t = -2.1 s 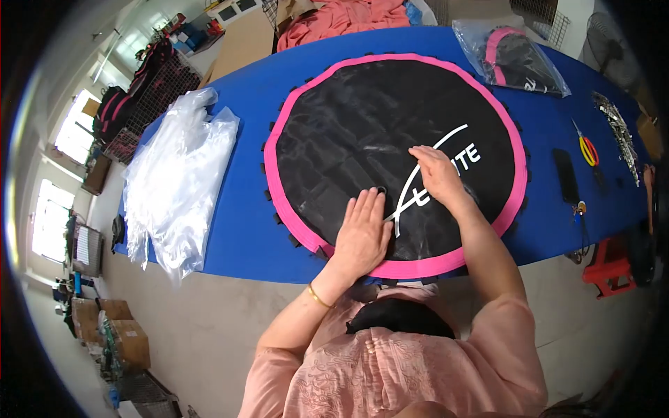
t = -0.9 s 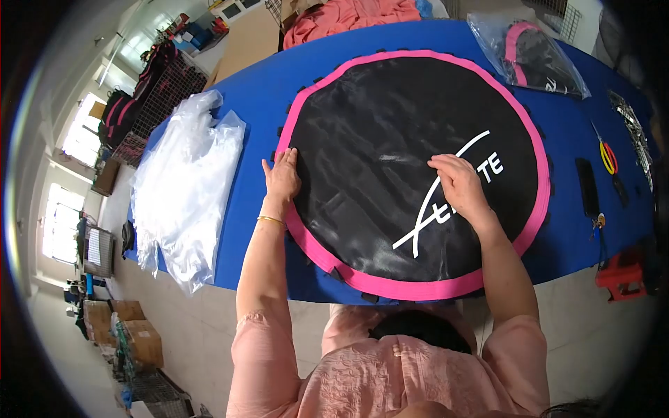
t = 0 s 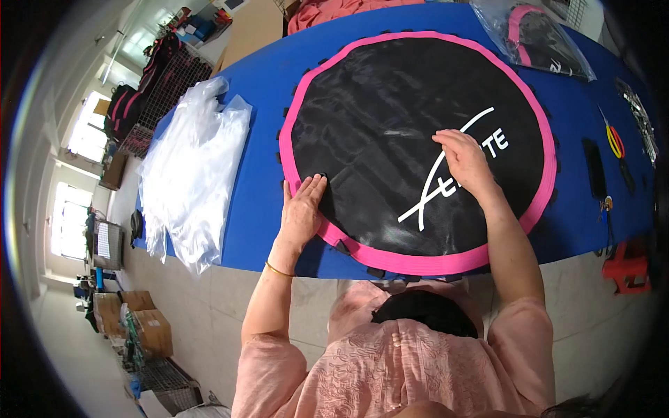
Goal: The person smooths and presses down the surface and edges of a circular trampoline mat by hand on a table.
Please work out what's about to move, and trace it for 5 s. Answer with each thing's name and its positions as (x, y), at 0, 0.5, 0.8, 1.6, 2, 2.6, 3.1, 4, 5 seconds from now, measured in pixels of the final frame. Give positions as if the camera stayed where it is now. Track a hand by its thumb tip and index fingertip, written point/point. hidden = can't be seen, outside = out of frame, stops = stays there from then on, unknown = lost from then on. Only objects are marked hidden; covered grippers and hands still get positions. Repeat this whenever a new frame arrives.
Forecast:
left hand: (312, 206)/(323, 176) (378, 233)/(399, 207) (349, 237)/(367, 208) (413, 271)/(427, 242) (388, 260)/(406, 232) (345, 252)/(355, 222) (328, 210)/(340, 179) (342, 220)/(359, 192) (398, 264)/(410, 237)

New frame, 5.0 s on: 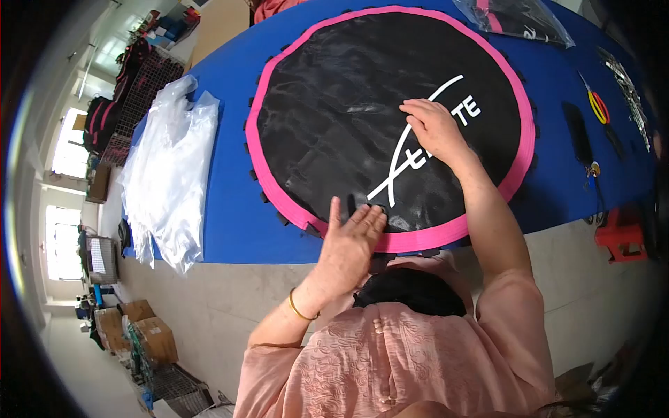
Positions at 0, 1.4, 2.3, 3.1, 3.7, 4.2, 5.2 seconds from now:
left hand: (370, 243)/(381, 215) (411, 252)/(426, 221) (366, 197)/(383, 167) (351, 224)/(366, 192) (398, 246)/(414, 217) (410, 245)/(425, 217) (372, 231)/(388, 203)

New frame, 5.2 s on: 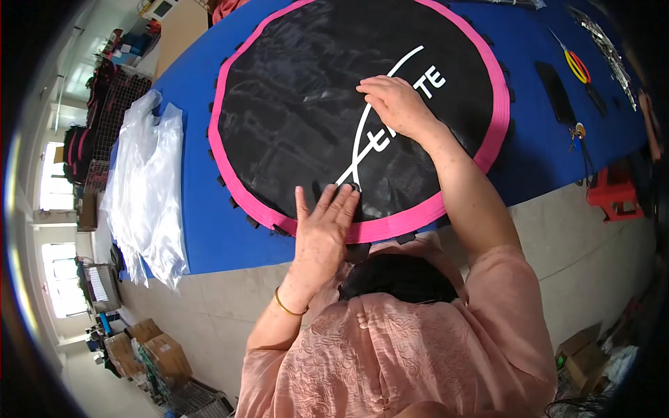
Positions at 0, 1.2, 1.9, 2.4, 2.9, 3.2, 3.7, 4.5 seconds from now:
left hand: (340, 223)/(353, 191) (274, 185)/(280, 150) (307, 131)/(316, 102) (282, 131)/(286, 101) (332, 137)/(346, 106) (299, 119)/(305, 90) (299, 150)/(307, 117) (306, 173)/(320, 133)

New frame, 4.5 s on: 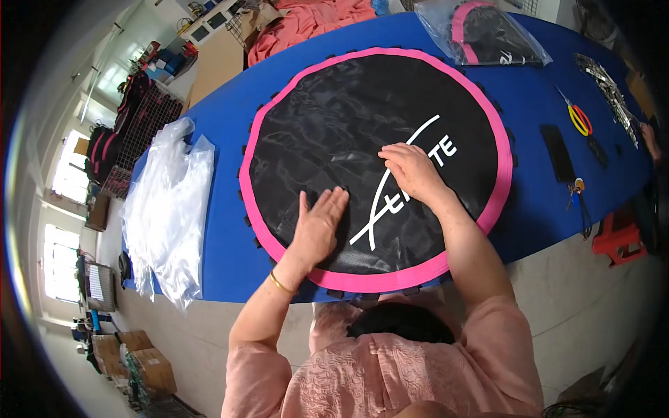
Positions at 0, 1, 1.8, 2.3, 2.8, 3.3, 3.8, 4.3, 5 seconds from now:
left hand: (328, 226)/(344, 192) (320, 212)/(332, 180) (311, 233)/(322, 196) (336, 243)/(345, 212) (320, 186)/(326, 158) (292, 193)/(294, 166) (316, 192)/(321, 168) (321, 201)/(326, 173) (289, 229)/(294, 198)
right hand: (388, 163)/(383, 153) (389, 164)/(383, 154) (438, 189)/(435, 168) (460, 153)/(455, 140) (447, 146)/(456, 126) stops

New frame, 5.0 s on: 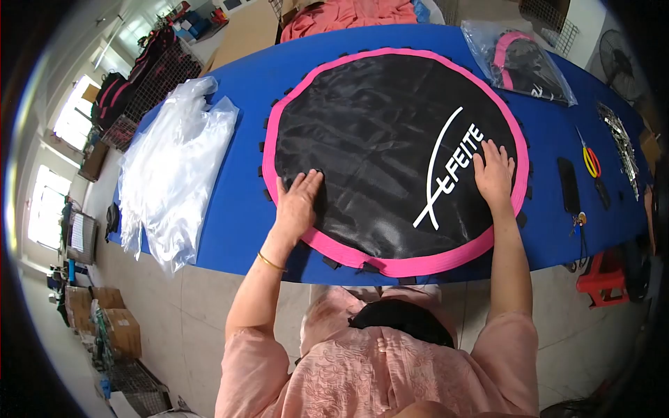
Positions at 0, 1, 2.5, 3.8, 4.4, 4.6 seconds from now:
left hand: (309, 206)/(322, 174) (355, 184)/(367, 160) (366, 237)/(384, 211) (342, 254)/(306, 223) stops

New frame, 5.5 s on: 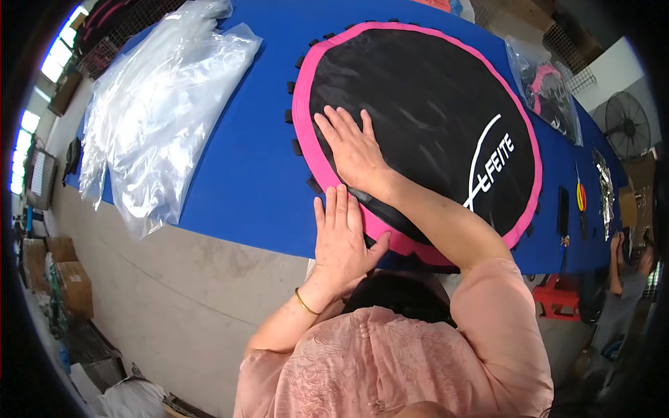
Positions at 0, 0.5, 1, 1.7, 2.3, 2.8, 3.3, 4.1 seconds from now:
left hand: (386, 235)/(351, 194) (385, 233)/(359, 199) (384, 238)/(378, 219) (378, 237)/(378, 223) (383, 240)/(383, 222) (381, 238)/(382, 222) (381, 238)/(377, 224) outside
right hand: (339, 144)/(321, 113) (415, 204)/(398, 172) (357, 173)/(336, 142) (370, 175)/(350, 142) (394, 196)/(376, 168) (360, 114)/(346, 87) (350, 167)/(330, 137) (407, 194)/(394, 164)

